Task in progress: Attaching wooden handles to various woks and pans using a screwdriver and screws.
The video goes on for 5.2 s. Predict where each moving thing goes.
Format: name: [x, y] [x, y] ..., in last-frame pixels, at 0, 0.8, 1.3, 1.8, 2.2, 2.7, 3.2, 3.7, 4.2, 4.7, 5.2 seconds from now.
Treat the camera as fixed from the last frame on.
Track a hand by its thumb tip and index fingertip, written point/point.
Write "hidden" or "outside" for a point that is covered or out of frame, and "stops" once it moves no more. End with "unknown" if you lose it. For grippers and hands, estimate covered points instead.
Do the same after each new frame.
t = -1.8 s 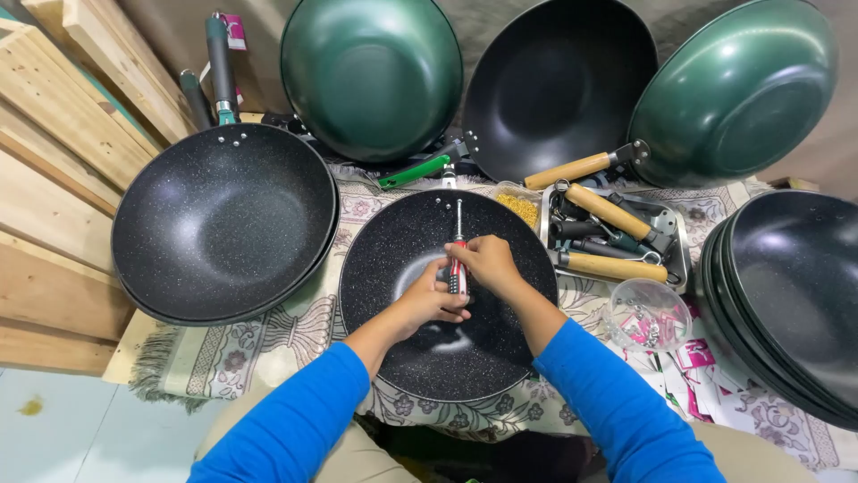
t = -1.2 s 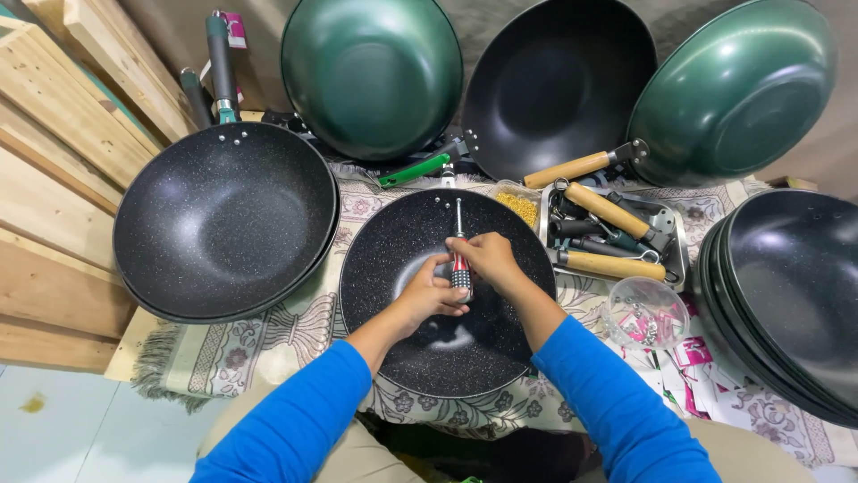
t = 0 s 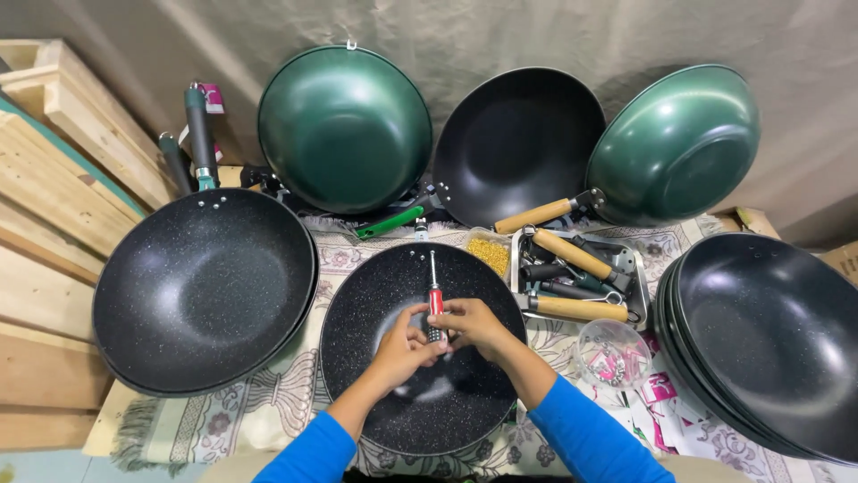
red and white flag-pattern screwdriver: [436, 302] [433, 296] [436, 296] [432, 295] [433, 294] [434, 294] [435, 295] [436, 298] [501, 279] [558, 275] [565, 275]
left hand: [442, 345]/[425, 308] [442, 341]/[422, 299] [444, 344]/[427, 299] [439, 338]/[422, 298] [438, 338]/[423, 300] [442, 338]/[424, 299] [443, 344]/[422, 299] [446, 346]/[425, 301] [510, 338]/[487, 272] [537, 310]/[526, 259] [531, 346]/[543, 293]
right hand: [430, 319]/[435, 311] [428, 325]/[436, 313] [430, 326]/[435, 315] [427, 327]/[431, 311] [428, 327]/[432, 312] [429, 322]/[433, 309] [432, 318]/[438, 303] [428, 322]/[433, 304] [479, 318]/[489, 284] [561, 301]/[569, 280] [563, 292]/[572, 276]

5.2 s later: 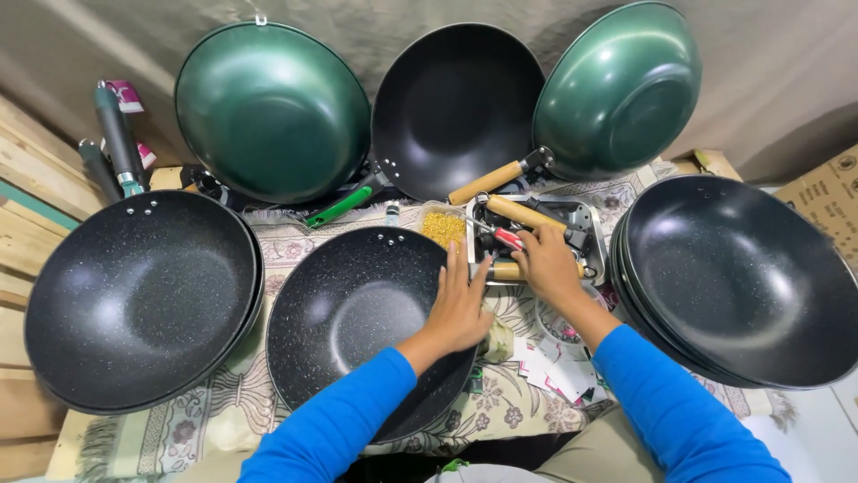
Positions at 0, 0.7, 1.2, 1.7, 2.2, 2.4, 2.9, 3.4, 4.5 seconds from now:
black speckled wok: [373, 333] [376, 341] [374, 356] stops
black tubular handle grip: [493, 243] [493, 243] [493, 243] [493, 243] [492, 238] [486, 231] [479, 257] [477, 259] [509, 244]
left hand: [480, 312]/[488, 258] [451, 256]/[420, 222] [472, 274]/[454, 238] [488, 304]/[491, 264] [490, 258]/[485, 228] [487, 252]/[480, 216] [476, 250]/[482, 215] [478, 272]/[475, 253] [495, 297]/[479, 246]
right hand: [513, 254]/[520, 237] [471, 293]/[467, 280] [477, 312]/[483, 309] [520, 256]/[517, 248] [501, 251]/[495, 232] [495, 249]/[496, 224] [472, 276]/[478, 244] [471, 277]/[473, 239] [500, 234]/[522, 197]

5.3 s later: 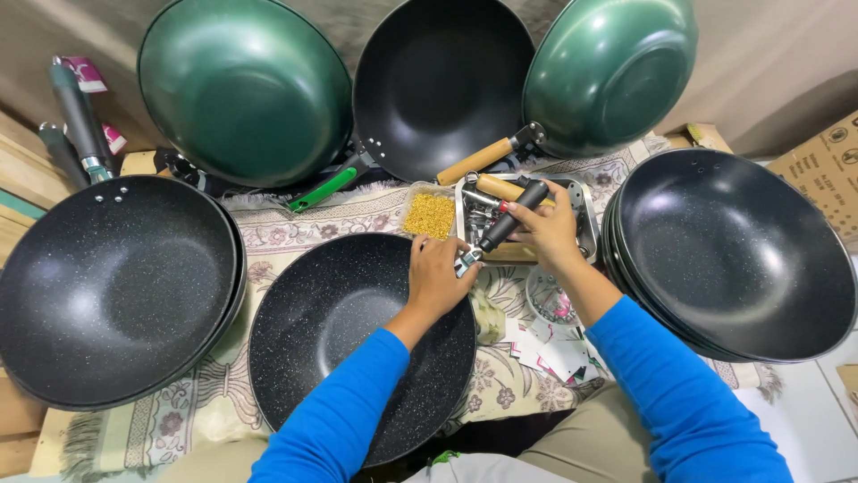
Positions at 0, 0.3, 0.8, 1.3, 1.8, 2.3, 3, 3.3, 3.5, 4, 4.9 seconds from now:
black speckled wok: [362, 349] [360, 350] [360, 351] [357, 352] [348, 356] [348, 356] [350, 347] [350, 347] [349, 345] [350, 346] [344, 354]
black tubular handle grip: [512, 217] [508, 221] [502, 225] [488, 227] [470, 219] [477, 215] [464, 226] [485, 207] [483, 206] [483, 208] [467, 215]
left hand: [476, 266]/[464, 251] [471, 263]/[458, 248] [472, 264]/[458, 249] [477, 263]/[456, 233] [456, 249]/[438, 240] [478, 249]/[464, 212] [516, 234]/[520, 198] [485, 228]/[479, 186] [474, 232]/[461, 192] [470, 235]/[460, 198] [450, 245]/[441, 210]
right hand: [511, 202]/[543, 183] [506, 206]/[540, 189] [500, 212]/[534, 196] [492, 217]/[519, 200] [502, 218]/[513, 193] [547, 217]/[545, 205] [531, 216]/[545, 194] [521, 228]/[541, 199] [521, 229]/[540, 199] [521, 225]/[536, 191] [488, 235]/[493, 233]

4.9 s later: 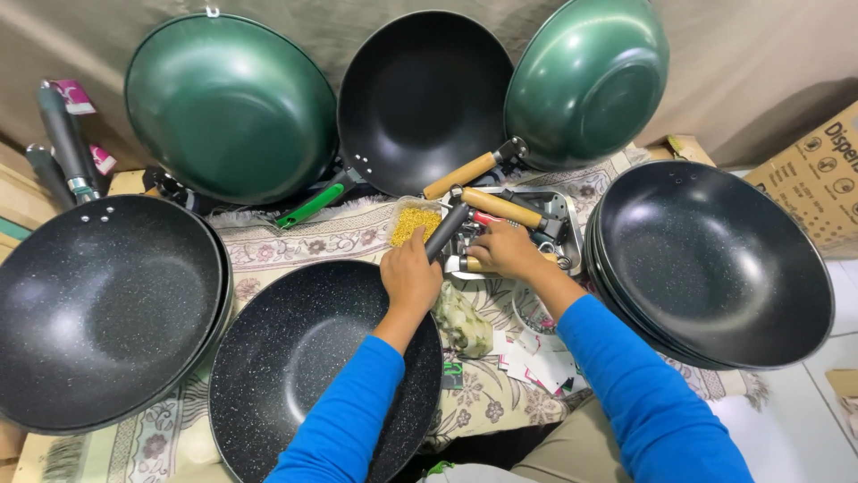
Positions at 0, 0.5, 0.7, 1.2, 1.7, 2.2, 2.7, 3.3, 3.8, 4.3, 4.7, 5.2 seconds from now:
black tubular handle grip: [446, 232] [444, 232] [445, 233] [444, 232] [444, 232] [442, 236] [432, 252] [436, 259] stops
wooden handle with hanging loop: [503, 263] [511, 251] [522, 228] [520, 218] [517, 239] stops
green end cap with long eye bolt: hidden hidden [482, 258] [482, 258] [482, 258] [487, 250] [459, 232] [434, 235] [434, 236] [483, 228] [465, 241] [490, 205]
left hand: [432, 262]/[421, 228] [432, 261]/[421, 227] [430, 260]/[420, 227] [430, 263]/[420, 228] [430, 263]/[420, 230] [433, 264]/[421, 227] [453, 224]/[454, 201] [422, 216]/[422, 206] [367, 203]/[369, 197] [460, 258]/[459, 248] [461, 261]/[462, 265] [448, 243]/[445, 232]
right hand: [470, 251]/[476, 249] [499, 265]/[488, 247] [503, 241]/[494, 221] [499, 228]/[501, 219] [504, 251]/[501, 247] [510, 252]/[503, 249] [470, 246]/[468, 238] [448, 242]/[442, 251] [455, 235]/[447, 226] [500, 193]/[489, 197] [476, 208]/[457, 205] [495, 196]/[501, 171]

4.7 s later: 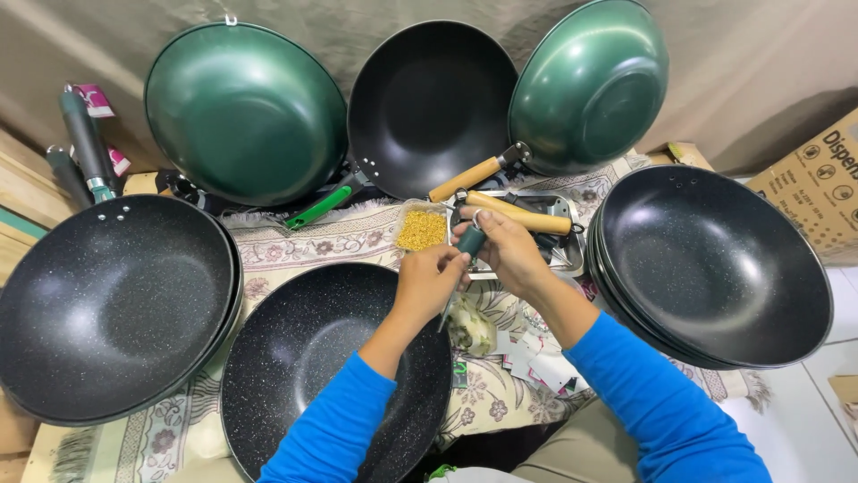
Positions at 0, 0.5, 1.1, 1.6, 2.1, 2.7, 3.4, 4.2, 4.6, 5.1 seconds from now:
black speckled wok: [337, 378] [337, 378] [330, 396] [326, 407] [323, 409] [324, 419] [323, 421] stops
black tubular handle grip: [454, 243] [454, 243] [451, 263] [435, 270] [431, 272] [433, 286] [435, 287] [427, 287] stops
green end cap with long eye bolt: [472, 241] [497, 206] [563, 191] [539, 197] [506, 198] [470, 223] [467, 230] stops
left hand: [469, 261]/[469, 265] [456, 243]/[453, 233] [448, 281]/[428, 278] [438, 285]/[419, 290] [438, 285]/[419, 292] stops
right hand: [483, 209]/[464, 207] [502, 198]/[508, 174] [573, 175]/[591, 167] [546, 178]/[563, 171] [517, 182]/[528, 174] [462, 216]/[477, 192] [475, 202]/[476, 198] [495, 203]/[473, 189] [478, 201]/[475, 193] [478, 203]/[473, 201]

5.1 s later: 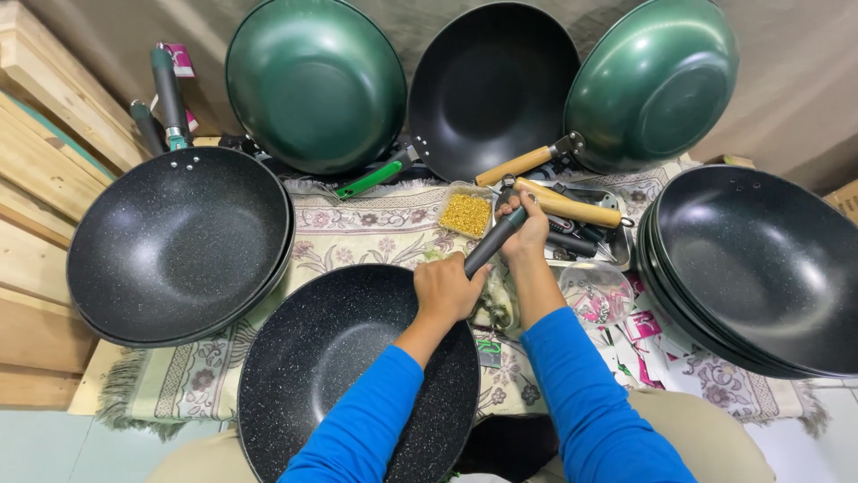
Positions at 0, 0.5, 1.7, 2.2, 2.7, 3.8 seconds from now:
right hand: [528, 192]/[524, 188] [534, 195]/[524, 183] [538, 196]/[521, 182] [541, 197]/[529, 201] [548, 198]/[524, 184] [525, 195]/[522, 186]

